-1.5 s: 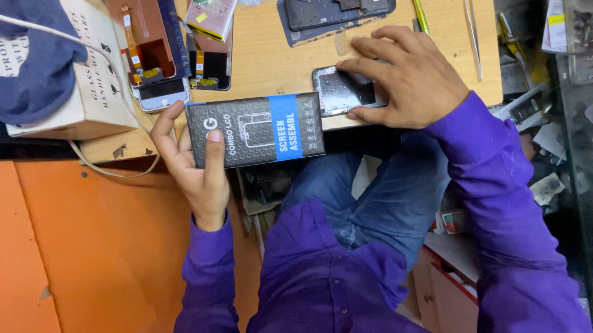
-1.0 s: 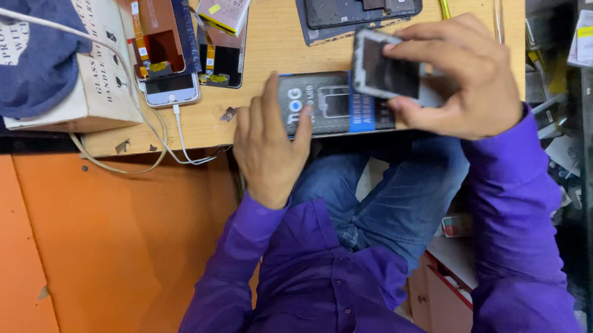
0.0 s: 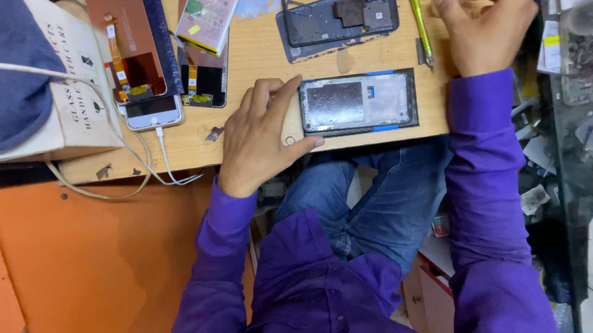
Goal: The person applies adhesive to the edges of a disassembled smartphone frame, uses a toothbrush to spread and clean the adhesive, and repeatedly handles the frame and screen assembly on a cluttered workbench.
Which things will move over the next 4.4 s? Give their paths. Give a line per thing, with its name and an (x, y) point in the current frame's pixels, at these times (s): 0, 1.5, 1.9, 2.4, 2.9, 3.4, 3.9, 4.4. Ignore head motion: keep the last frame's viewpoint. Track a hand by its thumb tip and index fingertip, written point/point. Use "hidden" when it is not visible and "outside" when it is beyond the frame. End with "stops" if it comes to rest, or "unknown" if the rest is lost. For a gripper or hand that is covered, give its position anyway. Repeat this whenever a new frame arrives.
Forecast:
small adhesive bottle with green nozzle: (437, 7) (360, 76) (359, 78) (361, 72) (366, 69) (374, 69) (395, 66) (404, 66)
right hand: (445, 2)/outside (380, 89)/(363, 61) (384, 89)/(363, 64) (388, 87)/(366, 60) (394, 86)/(373, 58) (397, 84)/(380, 55) (418, 81)/(406, 53) (425, 83)/(414, 55)

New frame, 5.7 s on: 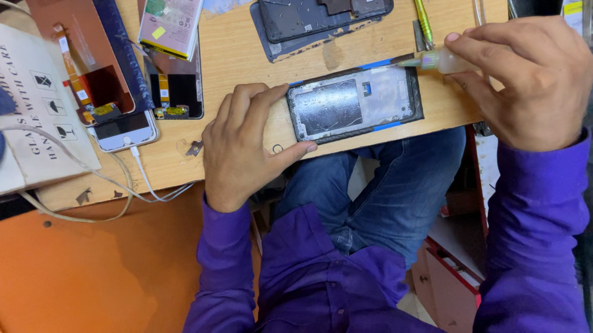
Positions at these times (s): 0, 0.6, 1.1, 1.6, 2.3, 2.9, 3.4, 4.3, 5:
small adhesive bottle with green nozzle: (447, 61) (476, 60) (484, 66) (486, 66) (487, 75) (488, 84) (488, 92) (491, 107) (466, 35)
right hand: (475, 85)/(464, 54) (492, 90)/(487, 60) (497, 94)/(495, 65) (500, 94)/(499, 65) (506, 101)/(508, 73) (500, 105)/(506, 79) (503, 110)/(506, 86) (493, 116)/(504, 97) unknown

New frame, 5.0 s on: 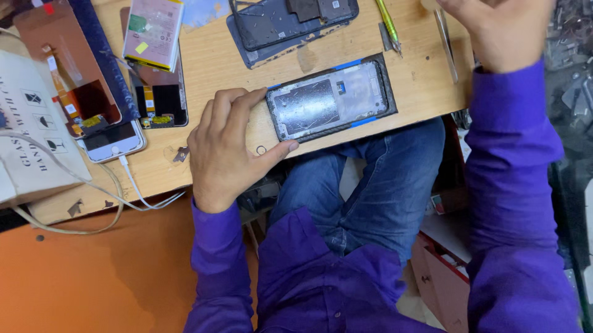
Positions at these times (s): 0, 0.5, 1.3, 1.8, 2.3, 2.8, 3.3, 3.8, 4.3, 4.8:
black and blue LCD screen box: (332, 99) (332, 99) (332, 99) (332, 99) (332, 99) (332, 99) (334, 100) (366, 98) (379, 99) (379, 99)
smartphone frame: (327, 100) (324, 103) (327, 102) (327, 105) (325, 101) (325, 103) (330, 102) (366, 101) (383, 99) (381, 97)
small adhesive bottle with green nozzle: (428, 37) outside hidden hidden hidden hidden hidden hidden hidden hidden
yellow-green screwdriver: (388, 24) (388, 24) (384, 3) hidden hidden hidden hidden hidden hidden hidden
small dark scraper blade: (385, 37) (385, 37) (385, 37) (385, 37) (385, 37) (399, 86) (446, 126) (414, 76) (378, 45) (368, 43)
left hand: (293, 146)/(261, 91) (291, 148)/(261, 88) (293, 147)/(261, 90) (294, 148)/(262, 91) (294, 147)/(261, 89) (294, 148)/(262, 90) (306, 156)/(267, 102) (367, 177)/(310, 137) (375, 176)/(353, 85) (388, 167)/(355, 75)

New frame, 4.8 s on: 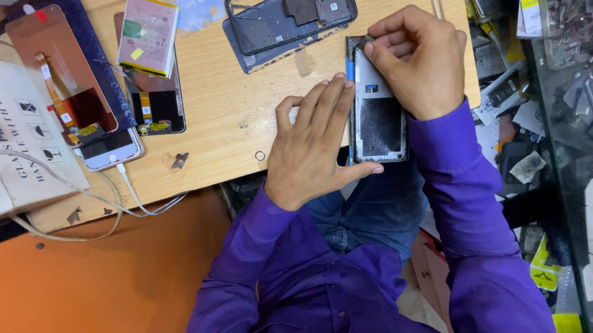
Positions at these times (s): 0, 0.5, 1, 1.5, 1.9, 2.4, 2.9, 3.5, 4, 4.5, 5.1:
smartphone frame: (380, 100) (380, 101) (380, 101) (381, 100) (382, 99) (384, 100) (388, 101) (388, 96) (387, 92) stops
small dark scraper blade: (367, 43) (367, 44) (362, 48) (361, 49) (361, 53) (365, 53) (374, 64) (376, 73) (372, 85) (373, 86) (370, 101)
left hand: (388, 172)/(352, 77) (391, 170)/(355, 77) (388, 168)/(356, 78) (384, 168)/(353, 83) (382, 167)/(352, 82) (379, 170)/(353, 85) (381, 171)/(354, 88) (377, 167)/(354, 92) (375, 166)/(354, 95) (375, 164)/(355, 93) (370, 158)/(354, 94)
right hand: (374, 47)/(377, 32) (375, 46)/(379, 34) (367, 47)/(374, 41) (369, 46)/(372, 40) (371, 50)/(370, 39) (373, 55)/(374, 47) (371, 68)/(374, 59) (374, 79)/(375, 70) (372, 84)/(374, 74) (374, 90)/(376, 82) (370, 101)/(372, 92)

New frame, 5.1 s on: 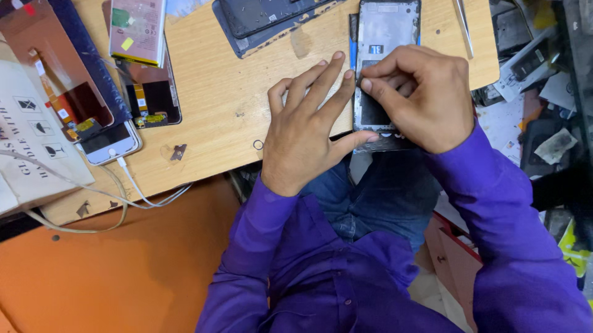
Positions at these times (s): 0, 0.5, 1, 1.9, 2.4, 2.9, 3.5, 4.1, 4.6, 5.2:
small dark scraper blade: (360, 80) (360, 85) (362, 82) (360, 88) (359, 86) (359, 103) (357, 112) (357, 108) (356, 119) (362, 122)
left hand: (371, 142)/(351, 75) (372, 140)/(351, 74) (371, 140)/(352, 75) (372, 142)/(352, 75) (371, 139)/(352, 73) (370, 137)/(353, 74) (365, 132)/(352, 72) stops
right hand: (367, 81)/(370, 71) (369, 87)/(372, 79) (368, 82)/(372, 75) (368, 88)/(372, 80) (368, 91)/(372, 82) (366, 101)/(367, 91) (365, 110)/(364, 99) (364, 111)/(363, 100) (365, 117)/(362, 108) (375, 121)/(366, 114)

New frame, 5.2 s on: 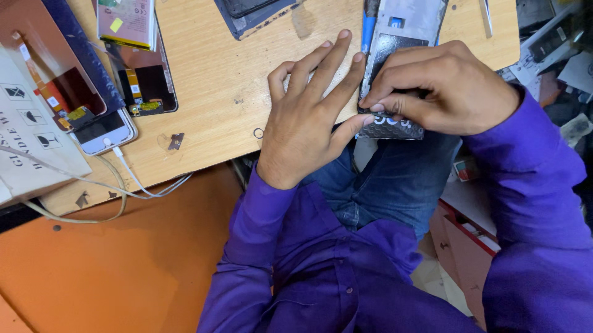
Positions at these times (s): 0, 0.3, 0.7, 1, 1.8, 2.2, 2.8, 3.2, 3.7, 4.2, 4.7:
black and blue LCD screen box: (398, 65) (398, 65) (398, 65) (398, 65) (416, 72) (389, 76) (355, 33) (357, 29) stops
smartphone frame: (402, 42) (402, 40) (403, 40) (405, 39) (395, 67) (389, 84) (349, 74) (374, 26) (371, 26) (366, 20) (364, 21)
small dark scraper blade: (367, 109) (362, 107) (367, 109) (369, 109) (468, 118) (480, 59) (445, 20) (468, 19) (445, 23) (427, 10) (423, 12)
right hand: (381, 108)/(372, 101) (377, 107)/(370, 99) (380, 106)/(368, 101) (384, 106)/(374, 100) (478, 122)/(482, 113) (491, 57)/(503, 53) (449, 15)/(464, 4) (474, 21)/(492, 12) (446, 30)/(467, 19) (438, 21)/(438, 12) (433, 18)/(435, 10)

